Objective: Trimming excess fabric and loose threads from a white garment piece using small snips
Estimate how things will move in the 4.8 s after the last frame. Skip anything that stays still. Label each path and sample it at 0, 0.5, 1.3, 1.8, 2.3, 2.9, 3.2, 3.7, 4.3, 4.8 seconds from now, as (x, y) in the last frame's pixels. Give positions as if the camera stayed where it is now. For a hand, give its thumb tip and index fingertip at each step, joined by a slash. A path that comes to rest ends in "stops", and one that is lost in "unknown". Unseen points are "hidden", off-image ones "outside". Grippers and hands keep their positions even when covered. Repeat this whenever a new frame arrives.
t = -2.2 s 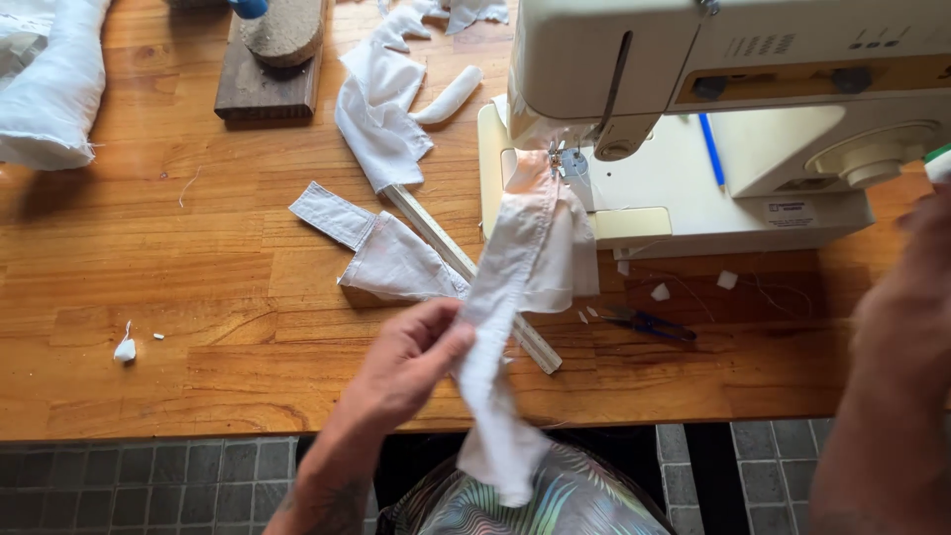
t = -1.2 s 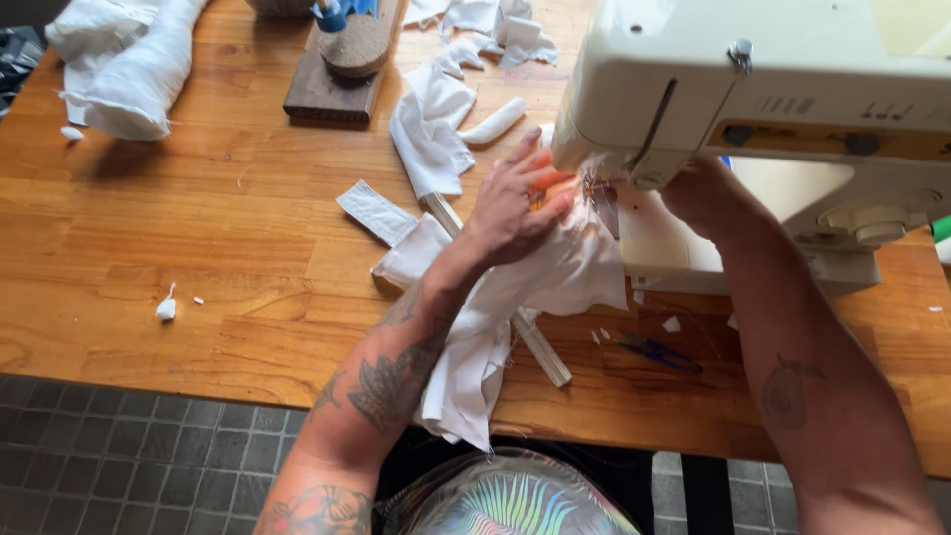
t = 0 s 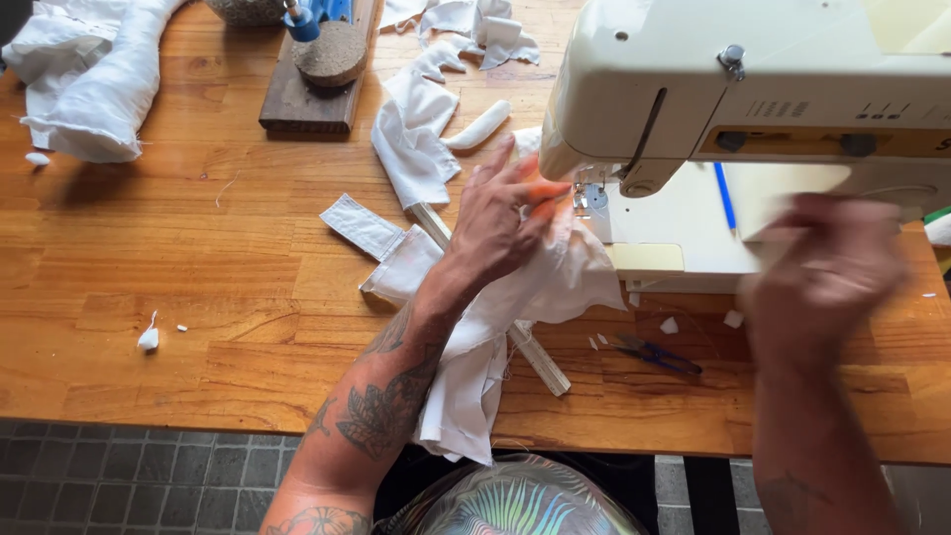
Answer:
white garment piece with long stitched band: (502, 300) (513, 302) (482, 279) (482, 277) (484, 276) (460, 286) (467, 319) (491, 364) (537, 407) (546, 404)
small blue-handled thread snips: (655, 355) (655, 355) (655, 355) (650, 297) (525, 207) (552, 245) (554, 262) (604, 295) (681, 358) (704, 385)
left hand: (560, 201)/(572, 186) (555, 183)/(545, 182) (465, 193)/(458, 168) (476, 184)/(450, 175) (490, 205)/(458, 127) (472, 311)/(445, 219) (462, 426)/(466, 372) (450, 456)/(468, 419) (474, 453)/(505, 436) (488, 437)/(512, 431)
right hand: (807, 224)/(790, 206) outside/(938, 222) (636, 361)/(652, 307) (662, 312)/(665, 295) (524, 215)/(543, 196) (508, 247)/(527, 261) (505, 285)/(491, 257) (558, 319)/(588, 306) (640, 386)/(668, 382) (649, 394)/(685, 403)

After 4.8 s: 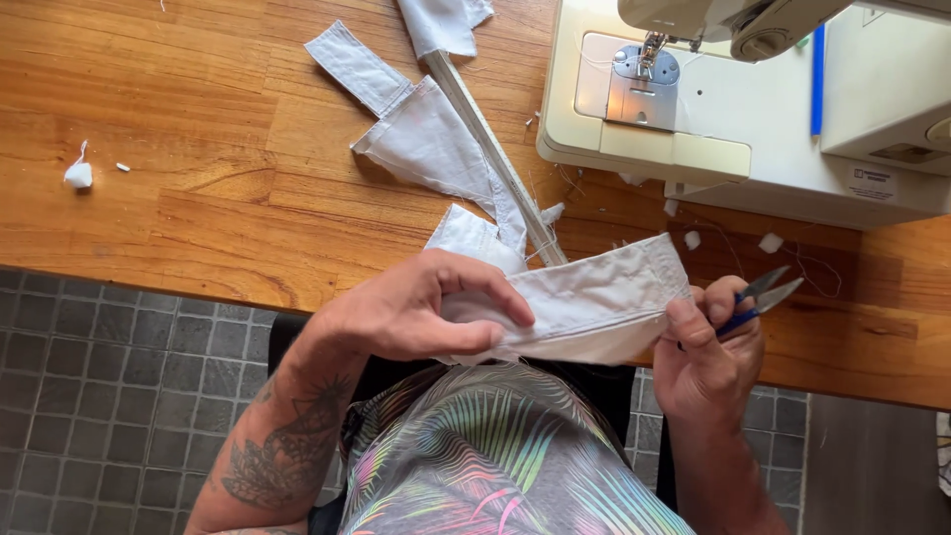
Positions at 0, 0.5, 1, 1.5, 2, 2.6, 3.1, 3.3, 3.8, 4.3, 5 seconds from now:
white garment piece with long stitched band: (565, 305) (535, 303) (566, 268) (539, 253) (527, 250) (512, 258) (527, 259) (526, 255) stops
small blue-handled thread snips: (747, 305) (781, 314) (861, 348) (855, 341) (847, 350) (674, 368) (663, 364) (661, 363) (647, 363) (647, 360) (647, 352)
left hand: (500, 333)/(526, 329) (457, 359)/(517, 277) (345, 302)/(340, 278) (534, 404)/(544, 374) (645, 324)/(647, 339) (620, 360)/(623, 363) (624, 355)/(618, 369) (626, 352)/(621, 362) (624, 353)/(599, 377) (621, 352)/(589, 377) (637, 348)/(587, 375)
right hand: (679, 308)/(716, 321) (706, 305)/(748, 319) (847, 301)/(878, 326) (794, 324)/(812, 346) (810, 328)/(785, 380) (663, 390)/(675, 366) (654, 379)/(677, 377) (651, 379)/(675, 377) (640, 379)/(666, 383) (640, 370)/(668, 384) (639, 365)/(672, 375)

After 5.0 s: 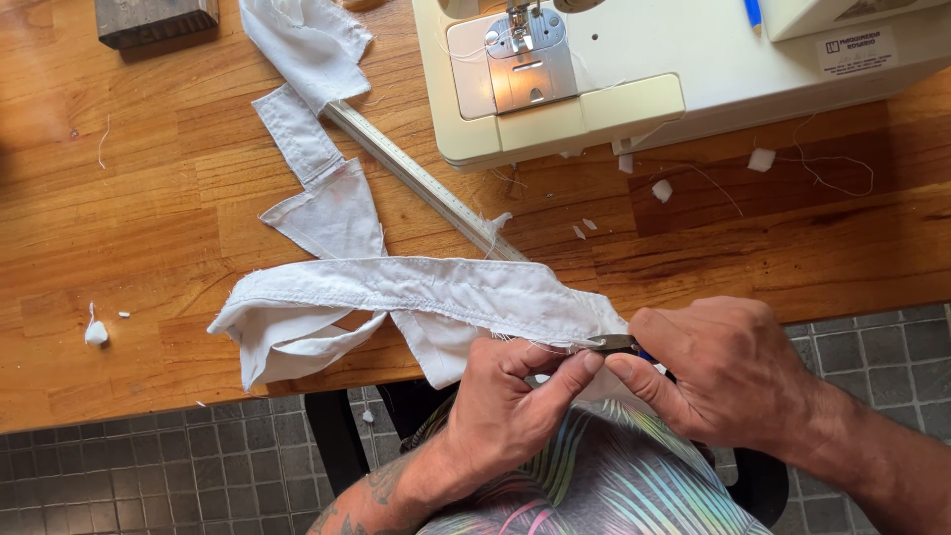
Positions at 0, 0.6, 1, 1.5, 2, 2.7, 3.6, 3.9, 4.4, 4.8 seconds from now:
white garment piece with long stitched band: (443, 294) (441, 293) (443, 296) (445, 297) (444, 297) (458, 292) (471, 261) (481, 264) (479, 281) (488, 279)
small blue-handled thread snips: (626, 345) (626, 341) (624, 342) (624, 340) (623, 338) (700, 322) (771, 288) (797, 290) (771, 270) (655, 326)
left hand: (595, 356)/(551, 399) (595, 349)/(554, 394) (594, 354)/(559, 394) (598, 350)/(573, 385) (600, 352)/(571, 387) (560, 333)/(552, 349) (504, 324)/(497, 280) (485, 305)/(472, 268) (525, 318)/(520, 290) (534, 311)/(550, 297)
right hand: (615, 365)/(662, 362) (616, 360)/(666, 356) (617, 361)/(658, 354) (620, 355)/(660, 359) (616, 354)/(663, 355) (658, 341)/(665, 310) (703, 305)/(714, 322) (713, 304)/(727, 303) (732, 286)/(742, 243) (636, 345)/(647, 304)

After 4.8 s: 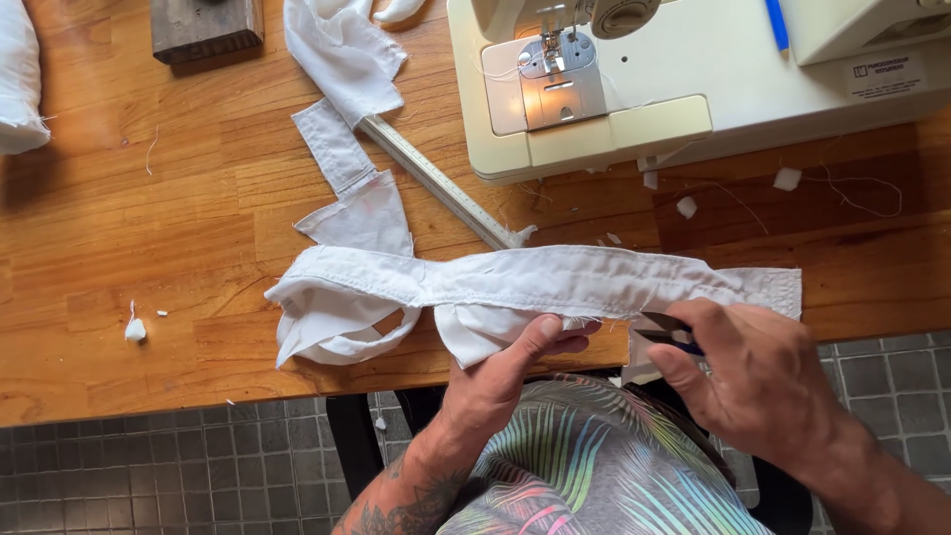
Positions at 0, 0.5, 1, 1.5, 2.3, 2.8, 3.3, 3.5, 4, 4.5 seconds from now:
white garment piece with long stitched band: (513, 285) (511, 293) (512, 289) (515, 289) (501, 295) (486, 293) stops
small blue-handled thread snips: (678, 336) (639, 326) (641, 341) (636, 340) (628, 334) (621, 327) (623, 348) (628, 335) (652, 342) (642, 358)
left hand: (558, 317)/(573, 304) (575, 336)/(578, 325) (562, 333)/(576, 325) (570, 338)/(585, 333) (576, 334)/(577, 321) (579, 336)/(583, 326) (576, 329)/(577, 324) (577, 325)/(579, 317) (561, 320)/(573, 313) (556, 318)/(577, 313)
right hand: (658, 355)/(669, 314) (617, 345)/(653, 320) (626, 362)/(654, 337) (621, 358)/(652, 343) (623, 351)/(646, 363) (625, 340)/(644, 368) (608, 366)/(631, 342) (613, 352)/(639, 340) (633, 355)/(656, 339) (620, 365)/(648, 355)

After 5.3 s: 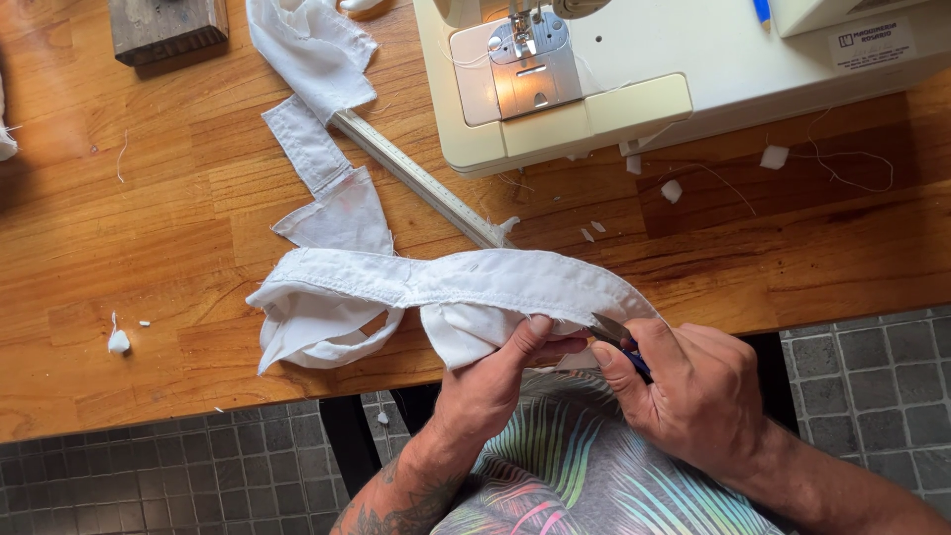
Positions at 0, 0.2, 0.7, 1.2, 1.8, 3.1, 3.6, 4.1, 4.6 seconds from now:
left hand: (547, 318)/(573, 321) (552, 322)/(572, 323) (554, 322)/(573, 317) (553, 317)/(569, 306) (553, 320)/(573, 311) (553, 327)/(573, 317) (561, 327)/(574, 315) stops

